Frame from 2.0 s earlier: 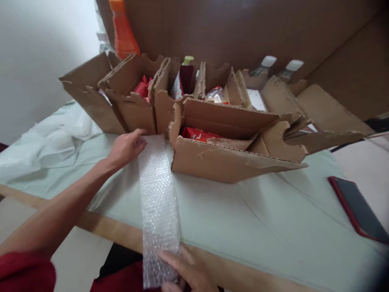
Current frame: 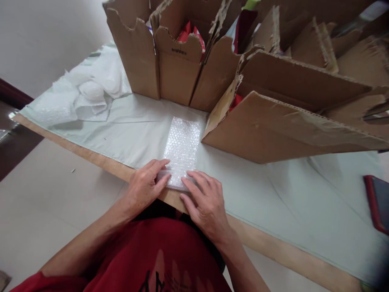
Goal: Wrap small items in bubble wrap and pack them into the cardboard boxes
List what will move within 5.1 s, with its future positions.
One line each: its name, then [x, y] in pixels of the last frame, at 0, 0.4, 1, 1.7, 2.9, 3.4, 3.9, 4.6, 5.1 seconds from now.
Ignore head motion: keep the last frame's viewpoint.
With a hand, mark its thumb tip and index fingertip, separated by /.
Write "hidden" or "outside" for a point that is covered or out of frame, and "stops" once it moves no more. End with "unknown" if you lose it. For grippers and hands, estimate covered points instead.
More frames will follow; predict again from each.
clear bubble wrap strip: [181, 156] [180, 161] [179, 170] [180, 177] hidden [262, 113] [232, 126] hidden hidden
cardboard box with red snack packets: [289, 114] [289, 114] [289, 114] [289, 114] [305, 120] [310, 122] [311, 115] [291, 117] [286, 112]
left hand: [167, 172]/[170, 161] [164, 179]/[170, 168] [165, 179]/[169, 167] [177, 182]/[166, 156] [243, 132]/[259, 130] [239, 135]/[259, 138] [250, 133]/[262, 133] [255, 138]/[235, 112] [219, 147]/[196, 128]
right hand: [186, 189]/[182, 180] [188, 186]/[183, 176] [190, 183]/[186, 173] [191, 186]/[188, 177] unknown

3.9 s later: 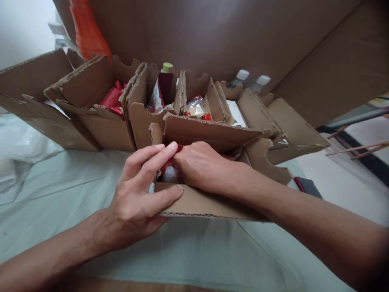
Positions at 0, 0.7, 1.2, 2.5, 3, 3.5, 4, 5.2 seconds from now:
cardboard box with red snack packets: [213, 174] [212, 167] [182, 196] hidden [358, 202] [337, 158] outside outside
cardboard box with white carton: [295, 130] [295, 130] [295, 130] [295, 130] [295, 130] [295, 130] [287, 146] outside
left hand: [174, 195]/[183, 195] [186, 191]/[169, 159] [139, 227]/[123, 194] outside/[295, 273] [229, 258]/[243, 246] [228, 256]/[242, 246] [231, 259]/[244, 248] [260, 246]/[261, 201]
right hand: [177, 165]/[177, 173] [234, 193]/[229, 180] [231, 240]/[218, 203] unknown

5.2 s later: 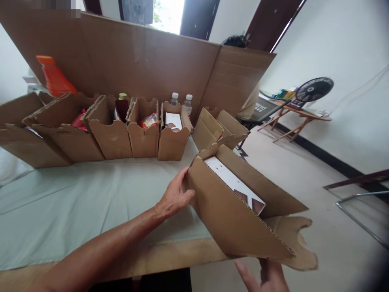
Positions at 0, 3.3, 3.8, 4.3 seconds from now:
cardboard box with white carton: [240, 203] [141, 150] stops
clear bubble wrap strip: hidden outside [1, 218] [128, 220]
left hand: [191, 193]/[191, 167] outside outside [116, 212]/[111, 214]

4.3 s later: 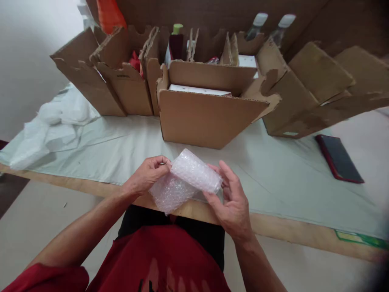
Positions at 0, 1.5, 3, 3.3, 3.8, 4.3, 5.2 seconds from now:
clear bubble wrap strip: [185, 178] [192, 172] [184, 179] [148, 169] [142, 156] [143, 154] [144, 160]
left hand: [174, 169]/[169, 169] [149, 153]/[147, 140] [133, 148]/[131, 150] [141, 120]/[141, 109] [127, 196]/[135, 170] [133, 173]/[134, 155] [136, 179]/[139, 168]
right hand: [205, 189]/[219, 162] [252, 182]/[247, 174] [233, 188]/[233, 183] [165, 207]/[155, 194] [163, 174]/[156, 173] [160, 187]/[150, 177] [154, 183]/[149, 177]

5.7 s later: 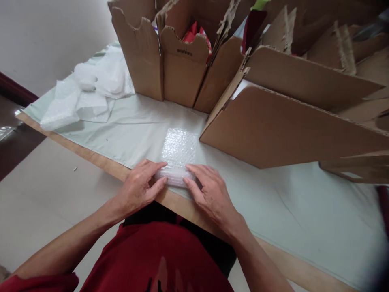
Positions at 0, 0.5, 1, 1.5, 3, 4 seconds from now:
cardboard box with white carton: [289, 114] [289, 114] [289, 114] [289, 114] [298, 119] [228, 158]
clear bubble wrap strip: [178, 160] [180, 169] [184, 165] [181, 179] hidden [339, 176]
left hand: [164, 176]/[168, 164] [166, 179]/[173, 165] [163, 172]/[159, 152] [180, 182]/[173, 153] [257, 109]/[268, 100] [188, 167]/[179, 154]
right hand: [188, 177]/[183, 168] [190, 183]/[184, 175] [193, 176]/[191, 164] [198, 196]/[200, 170] [329, 116]/[326, 125] [308, 210]/[333, 176]

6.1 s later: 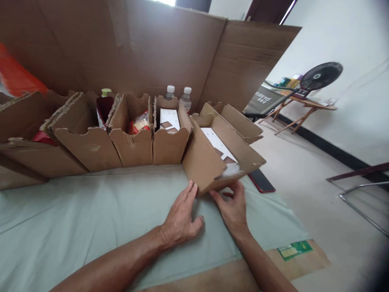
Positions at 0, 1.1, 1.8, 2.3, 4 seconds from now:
cardboard box with white carton: [218, 154] [204, 133] [201, 129] [201, 129] hidden
cardboard box with white carton: [170, 131] [170, 131] [170, 131] [207, 226] [144, 161]
left hand: [198, 219]/[197, 184] [198, 218]/[199, 195] [193, 216]/[197, 197] [131, 244]/[126, 214] outside
right hand: [211, 188]/[226, 177] [196, 168]/[196, 162] [174, 139]/[168, 136] [282, 289]/[276, 270] unknown

